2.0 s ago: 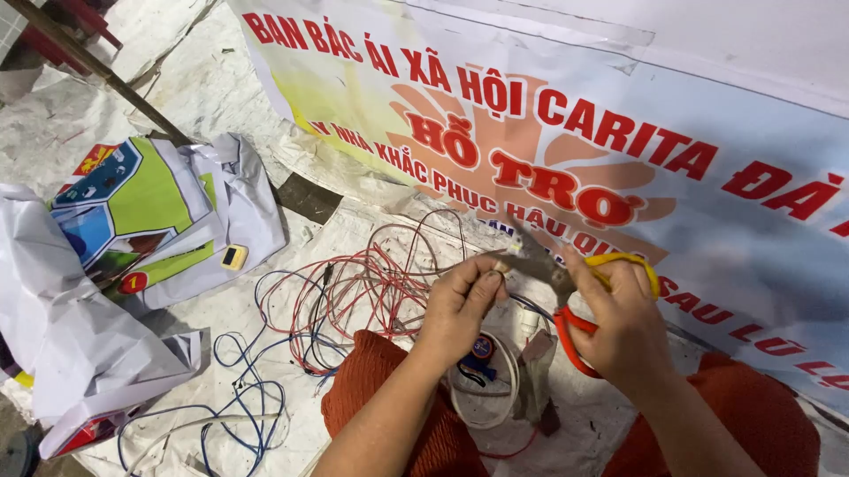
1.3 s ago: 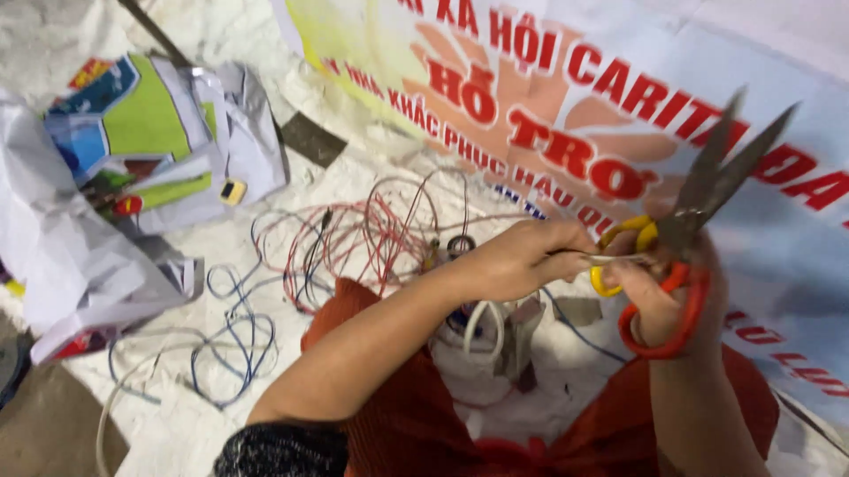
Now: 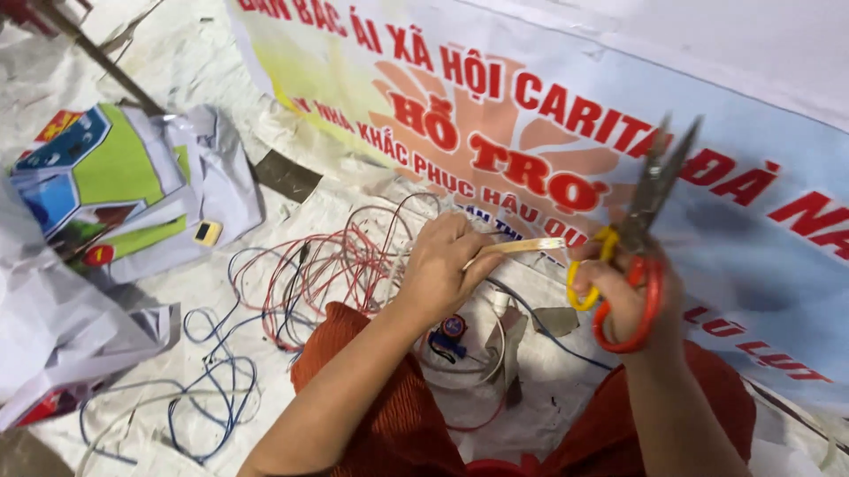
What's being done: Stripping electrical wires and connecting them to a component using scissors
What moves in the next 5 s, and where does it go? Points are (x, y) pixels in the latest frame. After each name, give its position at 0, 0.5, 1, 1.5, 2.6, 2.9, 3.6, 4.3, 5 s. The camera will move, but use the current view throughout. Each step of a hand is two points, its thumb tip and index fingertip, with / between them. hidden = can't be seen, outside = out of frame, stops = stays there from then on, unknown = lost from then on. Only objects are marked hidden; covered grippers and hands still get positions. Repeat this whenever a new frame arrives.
scissors with red and yellow handles: (633, 236) (598, 234) (539, 265) (519, 291) (496, 286) (493, 280) (494, 282) (521, 279) (511, 296)
white LED light strip: (517, 246) (521, 280) (470, 243) (442, 232) (484, 236) (481, 234) (466, 245) (451, 262) (437, 277)
left hand: (505, 261)/(495, 247) (511, 293)/(512, 286) (467, 254)/(472, 245) (439, 252)/(443, 236) (467, 256)/(472, 267) (466, 252)/(477, 266) (460, 260)/(467, 256) (448, 272)/(449, 263) (433, 292)/(415, 260)
right hand: (573, 282)/(591, 246) (554, 261)/(543, 251) (532, 297)/(548, 233) (528, 321)/(520, 262) (472, 329)/(494, 254) (468, 327)/(496, 252) (504, 322)/(473, 267) (529, 301)/(517, 249) (519, 320)/(503, 267)

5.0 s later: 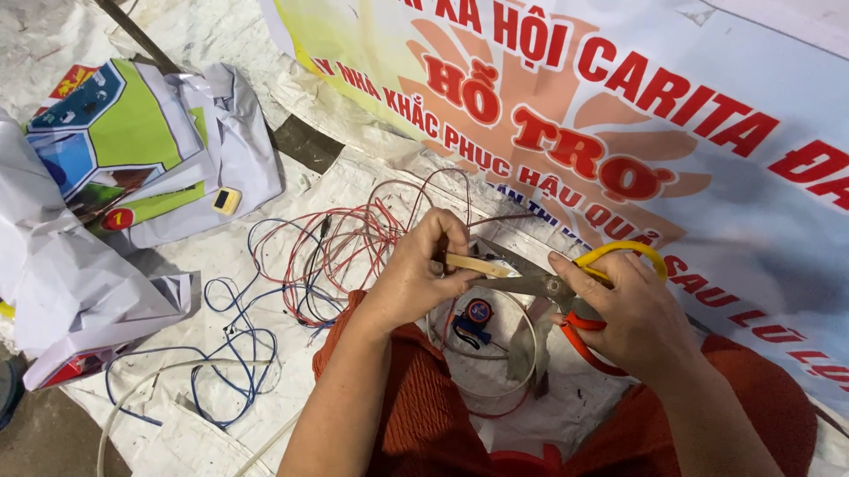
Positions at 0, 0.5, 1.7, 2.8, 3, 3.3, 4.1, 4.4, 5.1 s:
scissors with red and yellow handles: (558, 289) (558, 295) (550, 307) (543, 312) (545, 312) (548, 307) (547, 316) (545, 316) (549, 308)
white LED light strip: (480, 266) (480, 262) (479, 276) (480, 280) (481, 279) (483, 283) (482, 286) (482, 286) (489, 285)
left hand: (475, 282)/(458, 247) (485, 281)/(472, 253) (485, 302)/(463, 268) (485, 307)/(469, 274) (483, 296)/(479, 280) (484, 303)/(485, 283) (479, 306)/(480, 287) (477, 303)/(482, 284) (483, 301)/(490, 286)
right hand: (564, 315)/(552, 257) (549, 338)/(548, 267) (534, 352)/(548, 269) (524, 353)/(542, 278) (527, 353)/(543, 276) (527, 357)/(547, 268) (525, 359)/(540, 280) (523, 360)/(542, 282) (525, 354)/(547, 267)

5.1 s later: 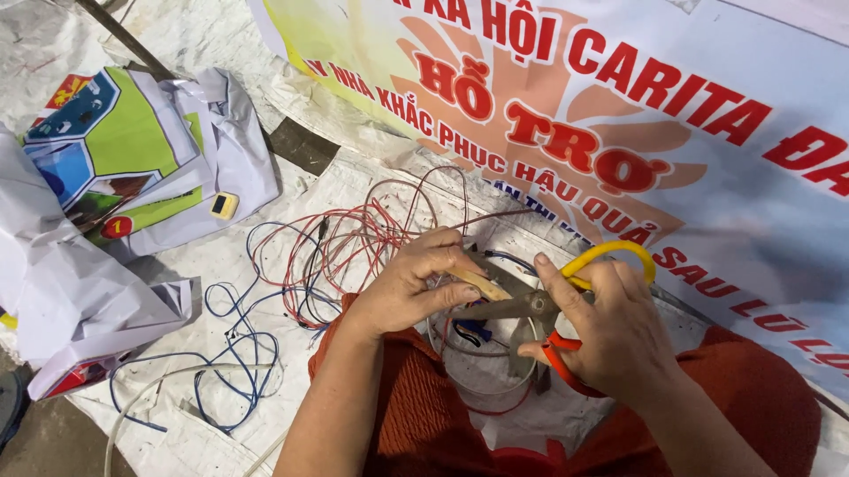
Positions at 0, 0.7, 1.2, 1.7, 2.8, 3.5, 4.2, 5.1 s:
scissors with red and yellow handles: (543, 305) (539, 311) (584, 275) (560, 286) (558, 283) (548, 290) stops
white LED light strip: (480, 284) (476, 281) (489, 272) (488, 264) (490, 267) (482, 273) (478, 267) (490, 271)
left hand: (474, 300)/(481, 284) (473, 298)/(480, 281) (471, 278)/(483, 271) (481, 277)/(495, 255) (462, 267)/(491, 266) (449, 270)/(478, 265) (453, 265)/(478, 256) (466, 270)/(488, 267)
right hand: (520, 352)/(540, 263) (520, 345)/(534, 273) (545, 329)/(578, 230) (559, 306)/(556, 245) (560, 294)/(559, 241) (567, 300)/(550, 256) (572, 291)/(544, 253) (566, 302)/(548, 251)

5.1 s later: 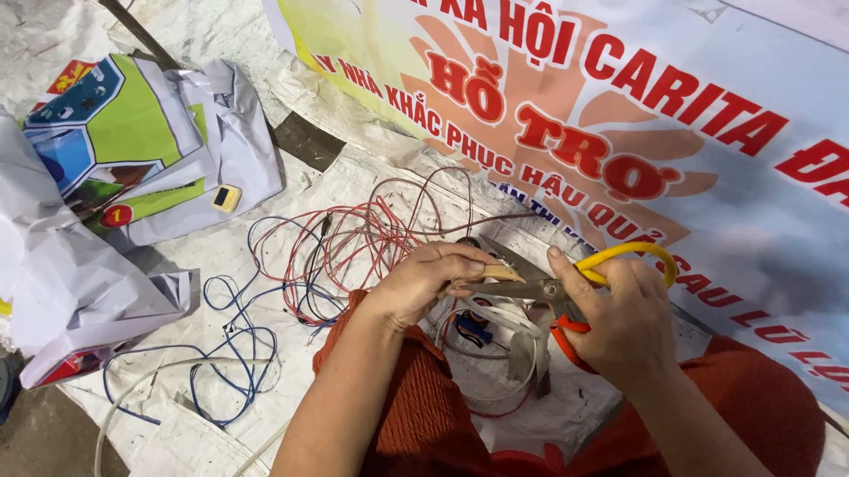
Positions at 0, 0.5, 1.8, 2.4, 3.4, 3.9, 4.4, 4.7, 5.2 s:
scissors with red and yellow handles: (554, 290) (553, 295) (645, 244) (651, 230) (641, 234) (629, 239) (576, 281) (571, 282) (570, 286)
white LED light strip: (496, 272) (495, 273) (550, 277) (567, 274) (566, 272) (556, 260) (507, 266) (495, 265) (489, 266)
left hand: (473, 270)/(494, 268) (470, 266)/(495, 263) (512, 277)/(527, 282) (550, 287)/(554, 276) (563, 279)/(566, 264) (548, 269)/(554, 254) (506, 282)/(523, 254) (484, 287)/(505, 265) (474, 289)/(475, 265)
right hand: (570, 304)/(555, 254) (565, 309)/(546, 256) (584, 273)/(579, 250) (610, 276)/(590, 257) (600, 282)/(595, 223) (584, 272)/(607, 214) (579, 305)/(573, 242) (564, 310)/(569, 246) (567, 308)/(565, 249)

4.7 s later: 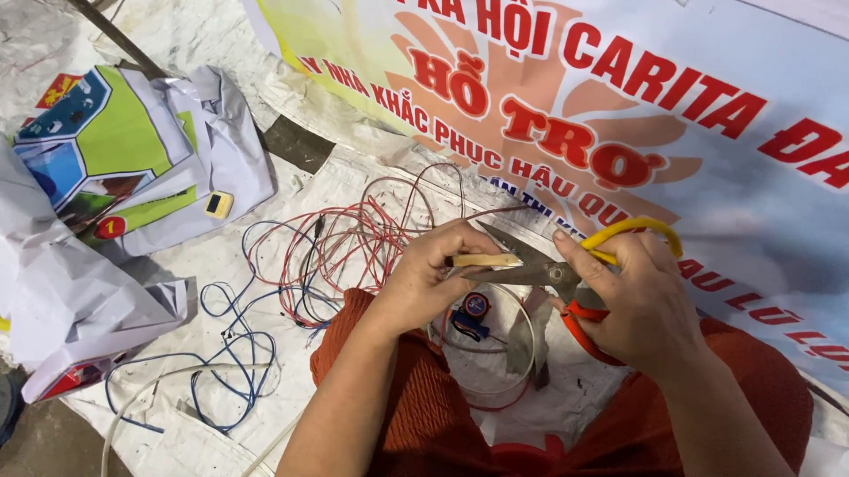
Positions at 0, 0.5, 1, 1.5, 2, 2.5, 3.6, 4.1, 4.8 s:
scissors with red and yellow handles: (561, 276) (561, 279) (560, 289) (558, 293) (559, 295) (556, 292) (552, 295) (557, 291) (557, 300)
white LED light strip: (484, 261) (479, 262) (478, 272) (477, 275) (478, 278) (474, 266) (482, 269) (487, 276) (485, 285)
left hand: (474, 283)/(493, 260) (464, 285)/(464, 261) (466, 289)/(452, 267) (474, 289)/(451, 271) (469, 294)/(468, 278) (474, 281)/(480, 244) (481, 300)/(490, 275) (485, 290)/(498, 277) (485, 301)/(491, 285)
right hand: (556, 304)/(558, 239) (558, 301)/(554, 243) (556, 306)/(552, 251) (554, 321)/(550, 256) (556, 315)/(549, 261) (552, 311)/(547, 257) (543, 309)/(549, 253) (558, 316)/(552, 247) (554, 320)/(548, 260)

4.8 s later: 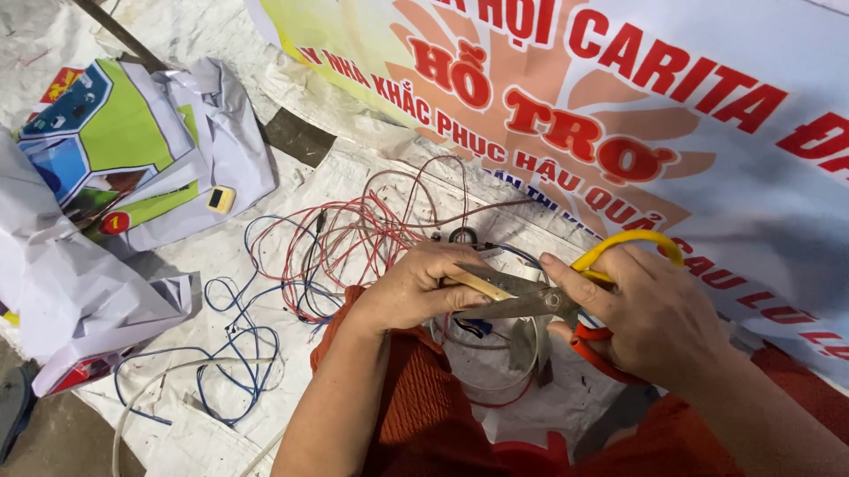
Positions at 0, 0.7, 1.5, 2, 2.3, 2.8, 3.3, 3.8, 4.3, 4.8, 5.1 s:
scissors with red and yellow handles: (557, 301) (546, 293) (539, 287) (539, 290) (539, 292) (606, 232) (598, 203) (601, 196) (604, 203) (562, 227) (547, 239)
white LED light strip: (483, 286) (488, 299) (471, 273) (470, 275) (465, 277) (498, 261) (526, 261) (539, 250) (542, 251) (530, 255) (519, 260)
left hand: (482, 303)/(489, 286) (473, 312)/(479, 298) (469, 292)/(475, 279) (468, 293)/(477, 282) (467, 293)/(471, 283) (484, 271)/(491, 268) (519, 274)/(510, 276) (538, 266)/(521, 252) (553, 257)/(544, 244) (535, 265)/(528, 252) (523, 264)/(516, 260)
right hand: (554, 322)/(548, 260) (549, 311)/(541, 259) (529, 330)/(529, 244) (533, 323)/(527, 250) (531, 319)/(528, 249) (570, 287)/(563, 228) (565, 264)/(559, 199) (567, 246)/(551, 215) (567, 256)/(565, 191) (539, 266)/(536, 210) (530, 272)/(525, 239)

